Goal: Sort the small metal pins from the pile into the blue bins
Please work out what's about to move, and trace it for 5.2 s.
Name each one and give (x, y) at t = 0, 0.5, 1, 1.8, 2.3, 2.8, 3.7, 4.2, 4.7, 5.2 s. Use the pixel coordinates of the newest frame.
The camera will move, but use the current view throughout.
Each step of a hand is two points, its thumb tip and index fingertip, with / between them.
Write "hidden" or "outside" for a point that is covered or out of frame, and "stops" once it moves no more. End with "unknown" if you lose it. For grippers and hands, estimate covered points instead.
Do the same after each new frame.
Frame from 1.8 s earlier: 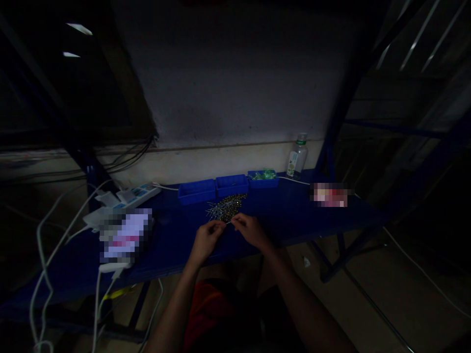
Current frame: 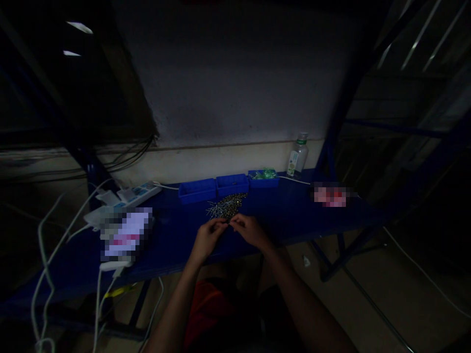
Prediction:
left hand: (227, 225)/(228, 221) (225, 224)/(226, 222) (224, 224)/(225, 222) (224, 224)/(225, 223) (225, 225)/(227, 223) (223, 225)/(225, 224) (215, 221)/(216, 217) (210, 219)/(208, 221) (208, 220)/(207, 223) (224, 227)/(226, 229)

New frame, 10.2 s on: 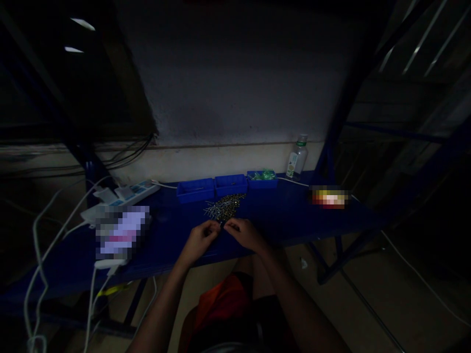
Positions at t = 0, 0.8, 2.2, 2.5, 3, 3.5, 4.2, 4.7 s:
left hand: (219, 230)/(221, 229) (220, 228)/(222, 229) (221, 230)/(222, 228) (220, 229)/(221, 228) (219, 230)/(222, 227) (210, 210)/(210, 209) (224, 227)/(227, 226) (225, 228)/(229, 224)
right hand: (226, 227)/(225, 229) (228, 226)/(226, 226) (227, 227)/(225, 227) (228, 227)/(226, 228) (228, 226)/(225, 227) (237, 218)/(235, 212) (235, 220)/(234, 218) (233, 223)/(229, 220)

